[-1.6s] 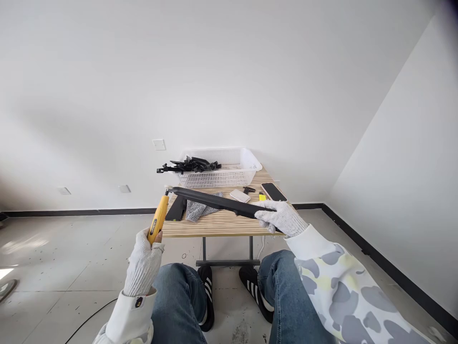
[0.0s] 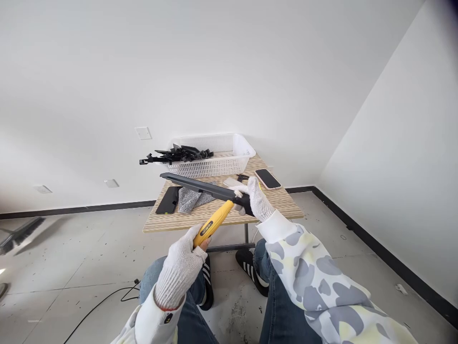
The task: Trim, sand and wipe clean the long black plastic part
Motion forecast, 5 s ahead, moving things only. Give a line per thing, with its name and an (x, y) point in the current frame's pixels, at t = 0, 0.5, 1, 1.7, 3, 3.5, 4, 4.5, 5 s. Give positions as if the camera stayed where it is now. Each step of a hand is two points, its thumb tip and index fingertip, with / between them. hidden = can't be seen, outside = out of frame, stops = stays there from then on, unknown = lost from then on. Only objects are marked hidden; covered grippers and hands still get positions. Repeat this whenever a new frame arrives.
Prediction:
long black plastic part: (209, 188) (212, 187) (216, 187) (217, 185) (216, 186) (219, 189) stops
yellow rotary tool: (213, 224) (165, 201) (195, 208) (168, 195) (147, 194) (192, 211) (199, 215) (195, 214) (171, 205)
left hand: (203, 238)/(201, 228) (164, 212)/(158, 209) (188, 224)/(183, 213) (165, 207)/(162, 202) (149, 204)/(140, 203) (182, 228)/(179, 214) (187, 229)/(184, 216) (186, 229)/(182, 217) (165, 216)/(160, 217)
right hand: (253, 173)/(226, 192) (255, 169)/(228, 189) (252, 168)/(229, 187) (252, 167)/(231, 188) (247, 184)/(243, 196) unknown

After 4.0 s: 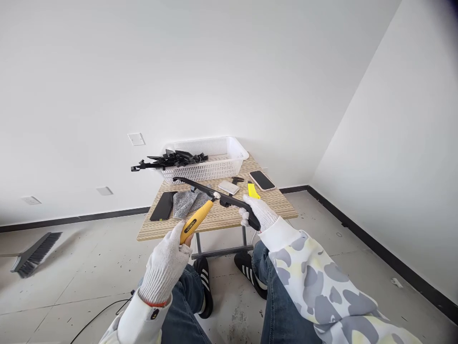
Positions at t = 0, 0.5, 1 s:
yellow rotary tool: (196, 221) (191, 220) (166, 212)
left hand: (184, 236)/(181, 223) (183, 237)/(178, 225) (160, 225)/(155, 225)

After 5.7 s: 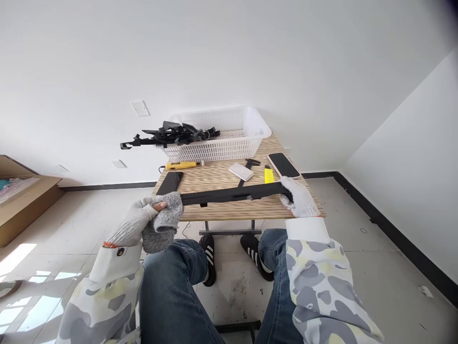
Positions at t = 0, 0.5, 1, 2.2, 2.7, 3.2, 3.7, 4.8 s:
long black plastic part: (222, 195) (220, 211) (223, 214) (226, 192) (224, 203) (226, 209) (219, 209) (216, 193)
gray cloth: (165, 220) (178, 235) (236, 220) (224, 201) (220, 210) (214, 219) (220, 212) (223, 198)
left hand: (170, 203)/(170, 206) (191, 224)/(185, 227) (229, 205)/(236, 207) (238, 193)/(234, 186) (227, 206)/(236, 193) (215, 215)/(220, 202) (234, 208)/(233, 198) (187, 204)/(181, 182)
right hand: (278, 176)/(281, 187) (272, 189)/(274, 193) (268, 189)/(267, 196) (274, 179)/(272, 191) (275, 186)/(276, 197) (275, 186)/(274, 195) (272, 184)/(273, 197) (268, 177)/(268, 195)

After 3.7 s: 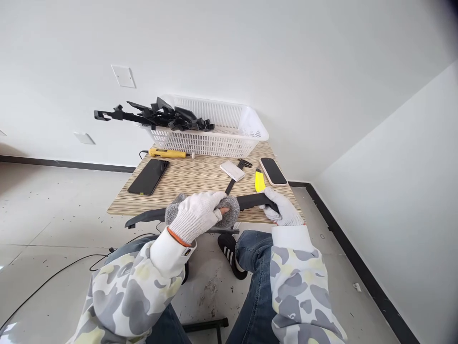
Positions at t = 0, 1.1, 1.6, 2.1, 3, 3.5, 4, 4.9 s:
long black plastic part: (206, 207) (206, 191) (224, 202) (222, 203) (219, 204) (220, 204) (219, 201) (217, 197)
gray cloth: (208, 211) (213, 197) (213, 197) (246, 211) (251, 214) (240, 211) (246, 211) (236, 213)
left hand: (223, 208)/(223, 198) (172, 198)/(168, 173) (188, 201)/(186, 200) (193, 201)/(190, 202) (191, 203)/(189, 202) (193, 203)/(189, 202) (192, 202)/(190, 199) (192, 200)/(186, 201)
right hand: (265, 188)/(263, 202) (262, 181)/(259, 199) (299, 196)/(294, 199) (201, 199)/(205, 190) (216, 201)/(217, 191) (205, 211)/(207, 194) (215, 220)/(231, 200) (218, 219)/(239, 198)

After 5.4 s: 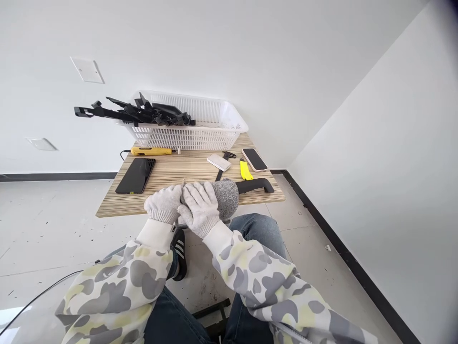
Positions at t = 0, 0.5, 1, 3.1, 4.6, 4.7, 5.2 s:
long black plastic part: (211, 192) (212, 193) (216, 191) (221, 187) (213, 187) (213, 188) (213, 191)
gray cloth: (216, 199) (230, 197) (268, 197) (276, 189) (247, 185) (246, 189) (242, 194)
right hand: (181, 205)/(183, 190) (200, 194)/(200, 186) (257, 181)/(255, 177) (284, 176)/(281, 172) (204, 191)/(206, 176) (203, 191)/(206, 177) (205, 195)/(204, 185)

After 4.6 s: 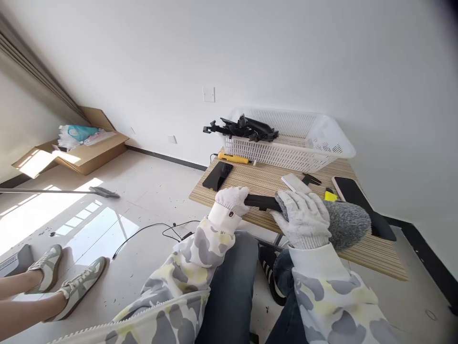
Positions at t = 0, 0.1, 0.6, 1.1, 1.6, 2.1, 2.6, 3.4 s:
long black plastic part: (283, 205) (282, 206) (280, 210) (280, 211) (279, 211) (279, 211) (282, 212) (288, 214)
gray cloth: (331, 221) (327, 224) (321, 228) (317, 229) (317, 230) (319, 229) (304, 223) (338, 227)
right hand: (272, 206)/(279, 193) (271, 207)/(279, 194) (271, 211)/(273, 200) (274, 213)/(270, 213) (277, 212)/(272, 215) (276, 214)/(274, 214) (263, 222)/(260, 203) (292, 222)/(283, 215)

